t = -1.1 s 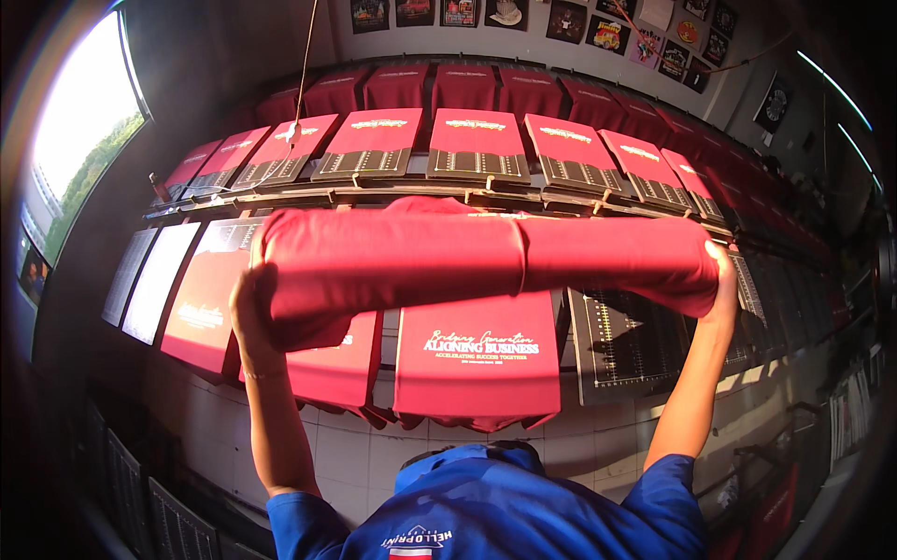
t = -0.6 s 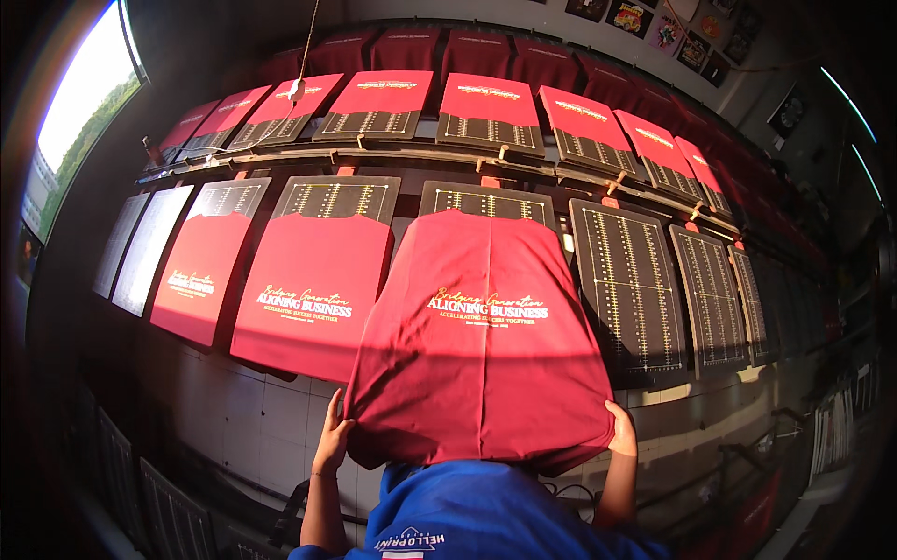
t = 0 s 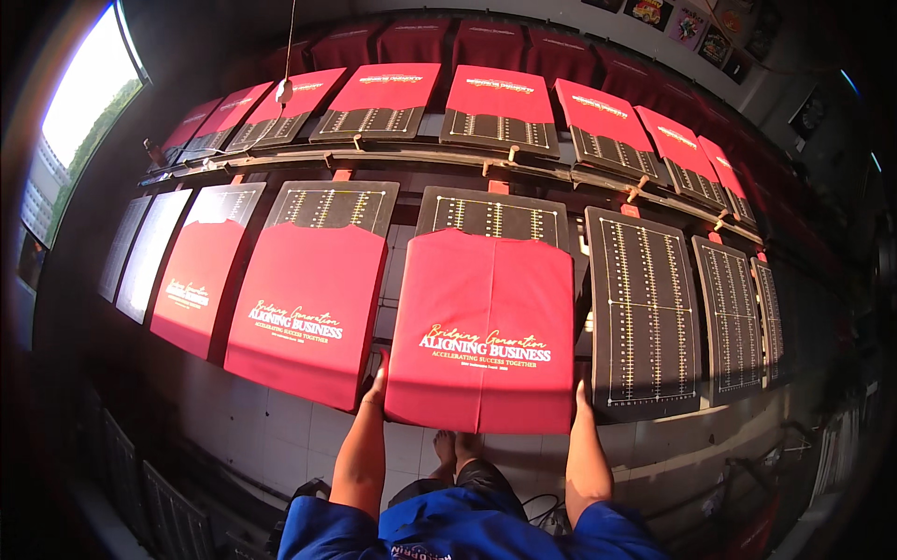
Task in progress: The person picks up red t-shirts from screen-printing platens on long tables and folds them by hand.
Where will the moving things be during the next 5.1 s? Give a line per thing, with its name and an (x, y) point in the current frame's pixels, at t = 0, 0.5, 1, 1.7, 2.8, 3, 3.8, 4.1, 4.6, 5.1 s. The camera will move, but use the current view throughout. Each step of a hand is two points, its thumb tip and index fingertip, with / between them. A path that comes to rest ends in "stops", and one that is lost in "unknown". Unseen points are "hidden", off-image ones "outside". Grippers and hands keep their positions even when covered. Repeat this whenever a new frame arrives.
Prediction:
stack of red t-shirts: (484, 333) (475, 355) (361, 336) (217, 225) (335, 315) (330, 321) (147, 255) (157, 260) (114, 235) (180, 262)
left hand: (388, 352)/(410, 353) (351, 442)/(361, 440) (165, 343)/(172, 304) (89, 252)/(97, 234) (246, 325)/(269, 331) (238, 368)/(257, 374) (81, 245)/(83, 224) (87, 214)/(90, 209) (53, 226)/(55, 220) (102, 189)/(108, 177)
right hand: (569, 365)/(567, 373) (589, 442)/(576, 434) (754, 434)/(765, 377) (340, 210)/(343, 189) (406, 361)/(415, 368) (413, 398)/(406, 399) (168, 288)/(215, 203) (139, 216)/(148, 198) (52, 218)/(60, 205) (163, 272)/(170, 268)

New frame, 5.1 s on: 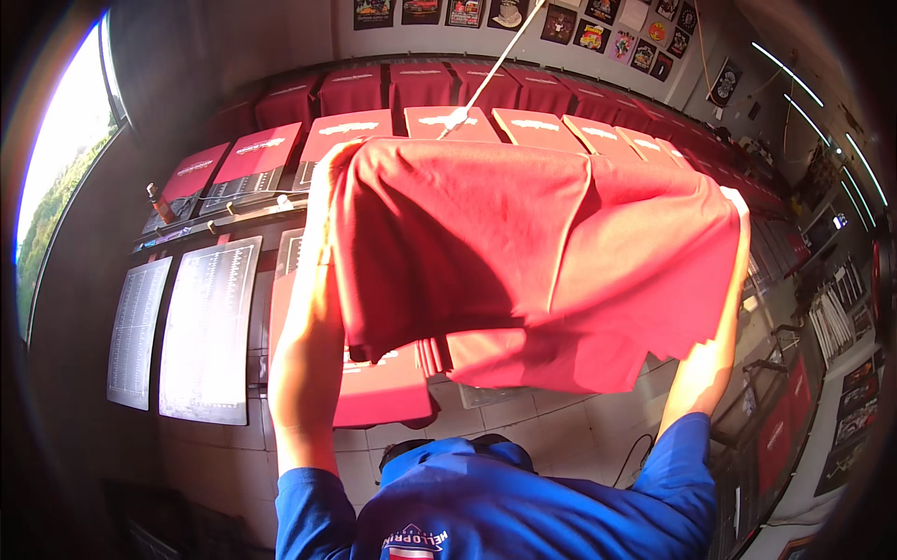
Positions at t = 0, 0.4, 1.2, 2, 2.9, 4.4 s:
stack of red t-shirts: (540, 259) (604, 249) (555, 292) (555, 292) (555, 292) hidden
red printed t-shirt: (378, 382) (378, 382) (343, 349) (393, 287) (636, 187) (568, 312)
left hand: (358, 152)/(368, 137) (507, 198)/(513, 190) (271, 374)/(262, 367) (162, 365)/(158, 335) (526, 98)/(518, 82) (508, 398)/(503, 395)
right hand: (728, 220)/(719, 221) (757, 221)/(740, 216) (421, 381)/(436, 367) (624, 300)/(596, 265) (736, 186)/(723, 176) (671, 356)/(664, 354)

